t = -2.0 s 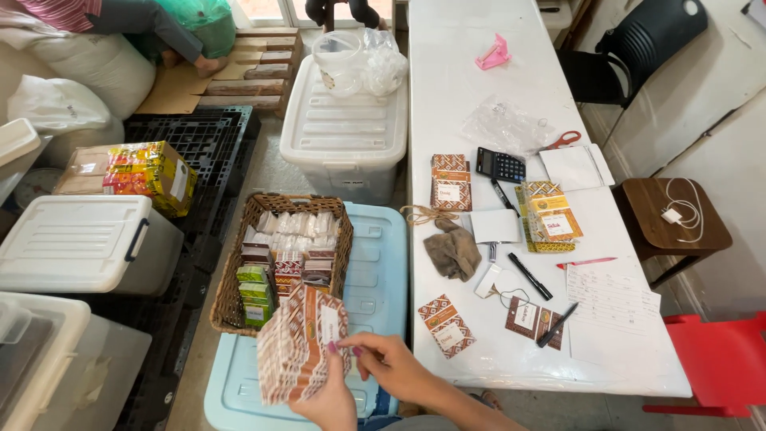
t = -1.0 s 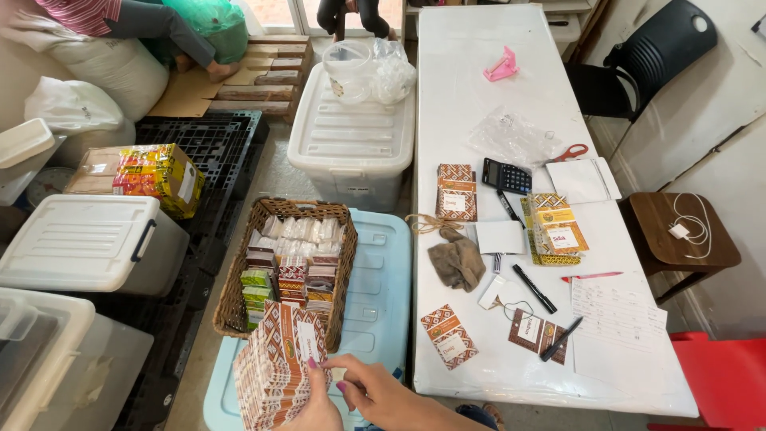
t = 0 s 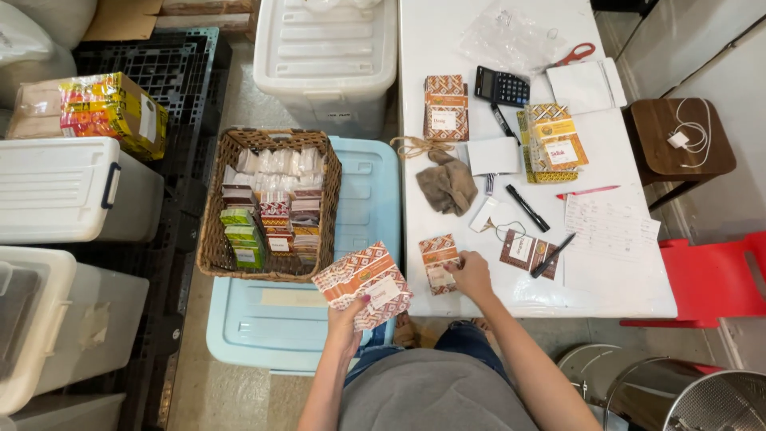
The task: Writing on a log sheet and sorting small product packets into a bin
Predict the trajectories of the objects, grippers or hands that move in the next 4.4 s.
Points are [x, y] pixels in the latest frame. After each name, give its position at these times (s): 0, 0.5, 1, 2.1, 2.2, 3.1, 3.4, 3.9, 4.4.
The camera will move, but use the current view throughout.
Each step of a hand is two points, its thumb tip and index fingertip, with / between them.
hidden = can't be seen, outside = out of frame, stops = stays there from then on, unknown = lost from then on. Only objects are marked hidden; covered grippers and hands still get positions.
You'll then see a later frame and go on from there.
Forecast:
fanned stack of orange-brown patterned packets: [363, 285] [389, 290] [373, 290] [377, 288] [376, 288] [376, 282] [364, 282] stops
small bunch of orange-brown patterned packets: [440, 263] [426, 299] [445, 274] [433, 274] [431, 273] [430, 276] [429, 277] [422, 280] [437, 276]
left hand: [369, 299]/[356, 280] [396, 304]/[381, 280] [380, 303]/[370, 279] [387, 304]/[373, 280] [387, 302]/[372, 277] [389, 294]/[373, 269] [381, 296]/[364, 271] [388, 297]/[372, 272] [372, 295]/[360, 272]
right hand: [444, 265]/[455, 272] [420, 282]/[421, 277] [455, 273]/[440, 252] [410, 288]/[418, 289] [413, 283]/[416, 286] [412, 281]/[414, 277] [435, 278]/[428, 263] [415, 278]/[411, 277] [449, 272]/[438, 241]

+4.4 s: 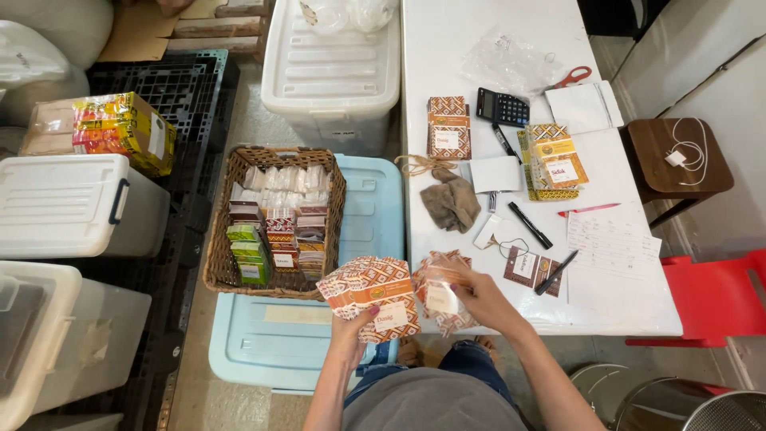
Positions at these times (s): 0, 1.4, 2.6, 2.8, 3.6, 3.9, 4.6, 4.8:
small bunch of orange-brown patterned packets: [443, 291] [443, 296] [450, 295] [441, 298] [479, 271] [475, 267] [462, 259] [475, 261]
left hand: [378, 310]/[365, 287] [391, 308]/[374, 283] [380, 300]/[361, 277] [392, 301]/[374, 278] [376, 294]/[358, 273] [378, 300]/[360, 279] [372, 306]/[358, 286] [370, 307]/[356, 286]
right hand: [454, 287]/[443, 256] [434, 298]/[429, 300] [459, 289]/[445, 273] [419, 300]/[424, 291] [487, 279]/[480, 274] [472, 281]/[447, 250] [474, 261]/[464, 241] [483, 262]/[486, 246]

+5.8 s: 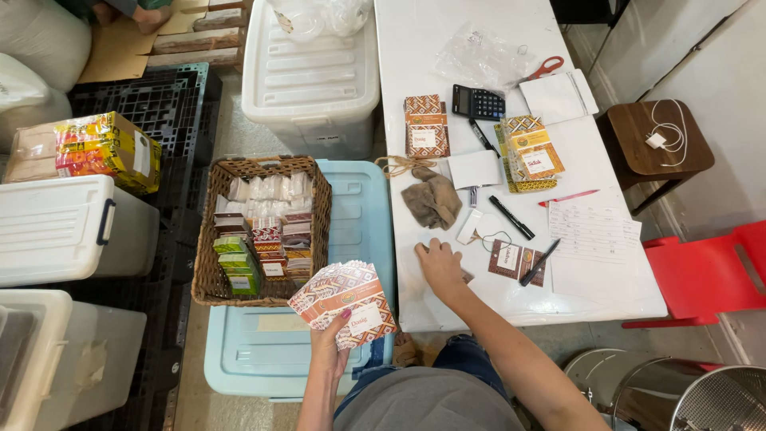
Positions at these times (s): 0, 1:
small bunch of orange-brown patterned packets: [460, 274] [419, 263]
right hand: [434, 262]/[425, 252] [443, 213]/[440, 218]

